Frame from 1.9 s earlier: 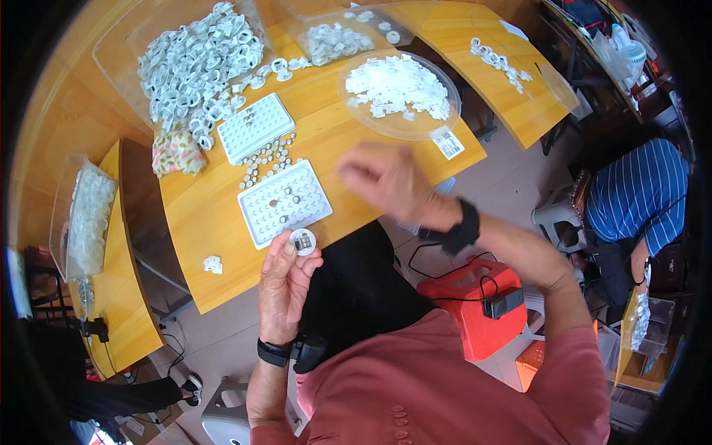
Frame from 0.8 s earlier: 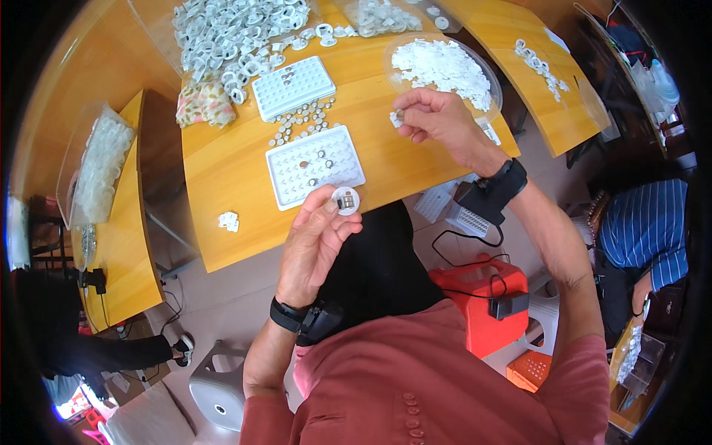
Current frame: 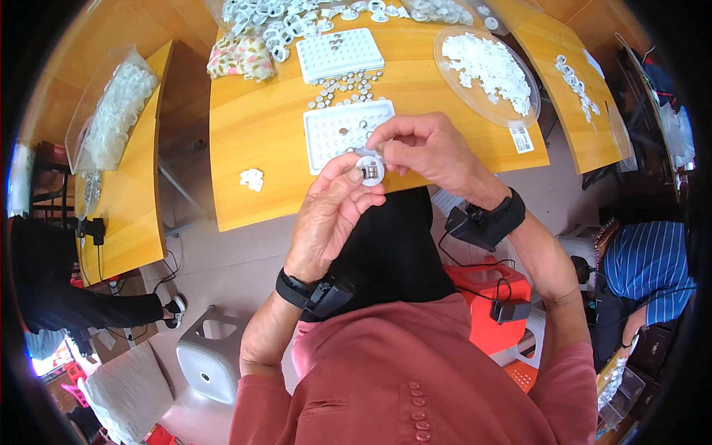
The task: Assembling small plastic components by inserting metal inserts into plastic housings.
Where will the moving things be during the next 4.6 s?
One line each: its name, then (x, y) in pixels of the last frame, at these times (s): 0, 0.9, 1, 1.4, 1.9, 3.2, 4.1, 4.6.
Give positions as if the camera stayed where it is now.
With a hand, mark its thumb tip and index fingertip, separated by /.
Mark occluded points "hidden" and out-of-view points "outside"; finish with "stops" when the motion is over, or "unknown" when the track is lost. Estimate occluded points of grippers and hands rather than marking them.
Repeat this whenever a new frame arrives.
small white plastic cover: (368, 152) (365, 155) (365, 156) (366, 155) (358, 162) (367, 168) (369, 171) (371, 177)
left hand: (350, 170)/(363, 158) (343, 166)/(355, 153) (343, 165)/(355, 153) (347, 163)/(359, 150) (334, 165)/(352, 151) (343, 168)/(360, 153) (346, 171)/(362, 156) (353, 178)/(369, 164)
right hand: (384, 149)/(375, 148) (380, 158)/(364, 150) (379, 156)/(364, 150) (375, 159)/(366, 149) (377, 160)/(366, 151) (379, 162)/(374, 156) (379, 165)/(374, 160) (379, 177)/(380, 171)

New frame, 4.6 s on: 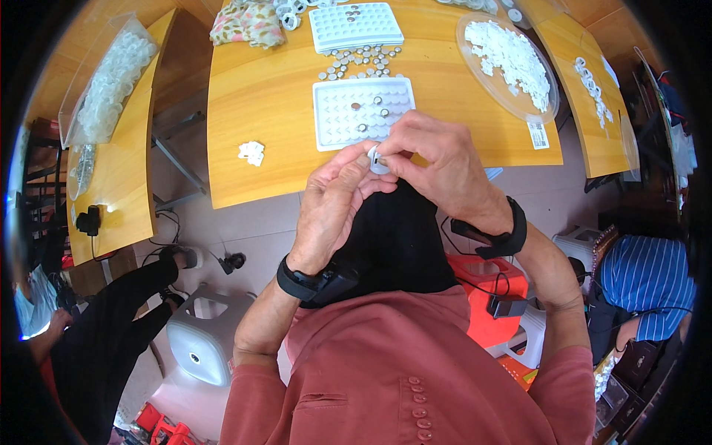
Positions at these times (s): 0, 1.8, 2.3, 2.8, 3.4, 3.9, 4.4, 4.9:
round white plastic housing: (379, 161) (375, 174) (383, 175) outside hidden hidden hidden hidden
white dimpled plastic tray: (364, 111) (364, 111) (364, 111) (364, 111) (364, 111) (366, 112) (409, 136) (439, 122)
left hand: (363, 158)/(380, 145) (375, 178)/(365, 129) (381, 185)/(371, 136) (380, 199)/(398, 174) (377, 192)/(394, 176) (347, 189)/(365, 180) (357, 194)/(375, 186) (366, 184)/(383, 175)
right hand: (392, 159)/(394, 153) (384, 154)/(383, 160) (393, 168)/(383, 165) outside (438, 35)/(433, 36) (417, 115)/(414, 103) (456, 136)/(460, 124) (486, 118)/(487, 109)

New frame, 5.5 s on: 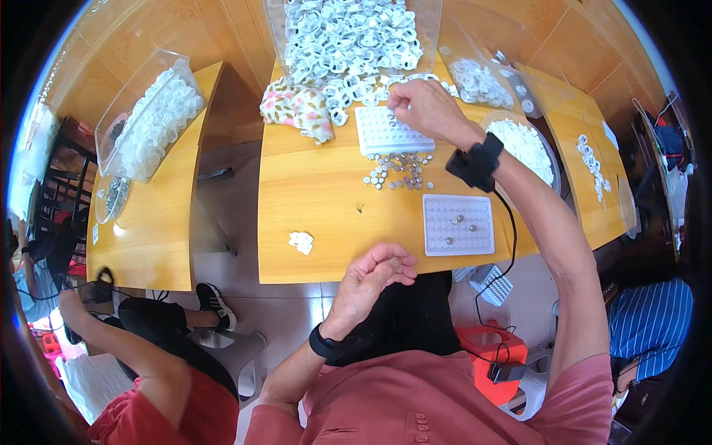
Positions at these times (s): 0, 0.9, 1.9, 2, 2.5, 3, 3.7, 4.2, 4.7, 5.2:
round white plastic housing: hidden (391, 215) (414, 253) (414, 255) (416, 257) (415, 252) (416, 248) (418, 249) (414, 243) (417, 243)
silver button cell: (429, 185) (429, 185) (429, 185) (429, 185) (425, 182) (431, 202) (433, 242) (431, 248) (425, 249) (425, 249)
left hand: (392, 259)/(406, 251) (371, 215)/(390, 200) (399, 250)/(410, 242) (399, 251)/(411, 244) (401, 255)/(414, 245) (400, 250)/(410, 240) (401, 248)/(411, 237) (402, 249)/(413, 238) (398, 242)/(407, 232) (403, 244)/(413, 234)
right hand: (402, 107)/(397, 106) (399, 209)/(389, 201) (447, 192)/(442, 189) (457, 168)/(453, 163) (432, 177)/(428, 172) (436, 213)/(433, 205) (436, 242)/(439, 229) (436, 246)/(441, 243) (432, 248)/(431, 243) (427, 267)/(428, 253)

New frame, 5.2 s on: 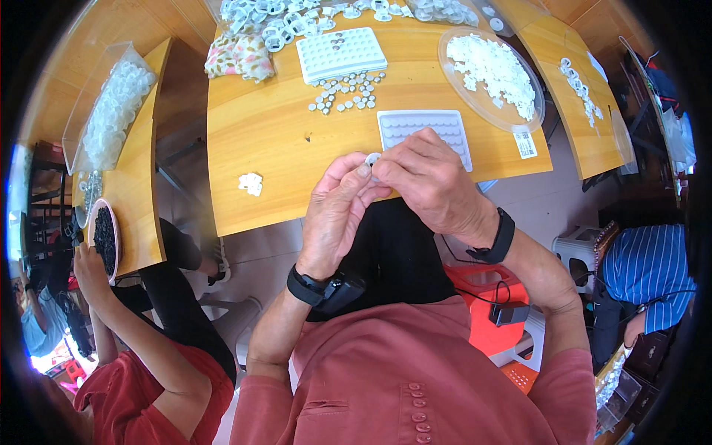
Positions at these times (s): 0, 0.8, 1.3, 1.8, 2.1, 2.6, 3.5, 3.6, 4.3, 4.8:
round white plastic housing: (375, 165) (377, 170) (375, 172) (375, 173) (376, 171) (374, 169) (326, 183) (332, 191) (316, 219) (319, 227)
silver button cell: (379, 166) (382, 168) (377, 170) (375, 171) (376, 170) (376, 169) (329, 184) (335, 192) (322, 219) (325, 228)
silver button cell: hidden hidden hidden hidden (363, 104) (397, 155) (403, 242) (409, 232) (443, 219) (437, 226)
left hand: (358, 168)/(369, 156) (359, 170)/(371, 159) (357, 171)/(368, 161) (357, 171)/(369, 163) (359, 171)/(371, 162) (357, 170)/(368, 159) (302, 187)/(315, 171) (305, 193)/(320, 177) (297, 220)/(307, 204) (303, 226)/(310, 212)
right hand: (386, 189)/(385, 172) (384, 163)/(386, 159) (386, 96)/(385, 92) (374, 104)/(373, 101) (375, 103)/(370, 100) (407, 159)/(404, 150) (408, 241)/(407, 242) (412, 233)/(410, 236) (447, 220)/(444, 222) (441, 227)/(440, 228)

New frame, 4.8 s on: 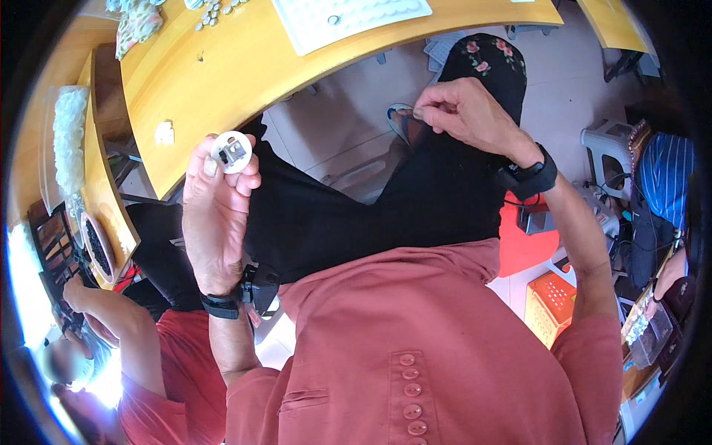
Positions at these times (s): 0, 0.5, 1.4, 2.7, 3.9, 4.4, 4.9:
round white plastic housing: (231, 152) (225, 184) (204, 237) (278, 342) (245, 313) (250, 300) (268, 305)
silver button cell: (235, 151) (228, 183) hidden (278, 342) (245, 312) (250, 299) (268, 304)
silver button cell: (418, 111) (416, 129) hidden hidden hidden hidden hidden
left hand: (203, 160)/(219, 139) (192, 198)/(215, 172) (185, 254)/(189, 228) (273, 348)/(269, 330) (243, 319)/(240, 306) (246, 308)/(242, 288) (266, 310)/(259, 298)
right hand: (424, 112)/(425, 113) (423, 127)/(423, 128) (392, 205)/(386, 198) (399, 72)/(401, 60) (277, 169)/(281, 162) (299, 208)/(302, 202) (314, 214)/(312, 209)

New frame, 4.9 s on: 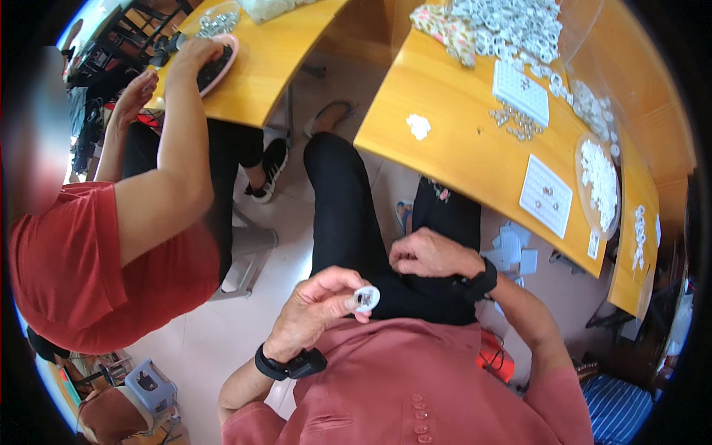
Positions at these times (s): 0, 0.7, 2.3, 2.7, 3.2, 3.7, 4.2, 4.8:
round white plastic housing: (365, 299) (357, 306) (363, 322) (355, 295) (335, 266) (337, 243) (340, 237) (402, 240)
silver button cell: (366, 299) (359, 307) (365, 322) (357, 295) (336, 266) (339, 244) (342, 237) (404, 241)
left hand: (356, 301)/(363, 289) (347, 310)/(356, 290) (350, 324)/(360, 305) (343, 299)/(352, 281) (321, 267)/(328, 257) (324, 238)/(333, 244) (329, 233)/(336, 238) (388, 236)/(398, 228)
right hand: (402, 267)/(398, 262) (394, 256)/(395, 252) (398, 243)/(399, 246) (415, 184)/(416, 185) (396, 150)/(396, 155) (384, 128)/(383, 133) (369, 149)/(367, 152) (414, 223)/(410, 225)

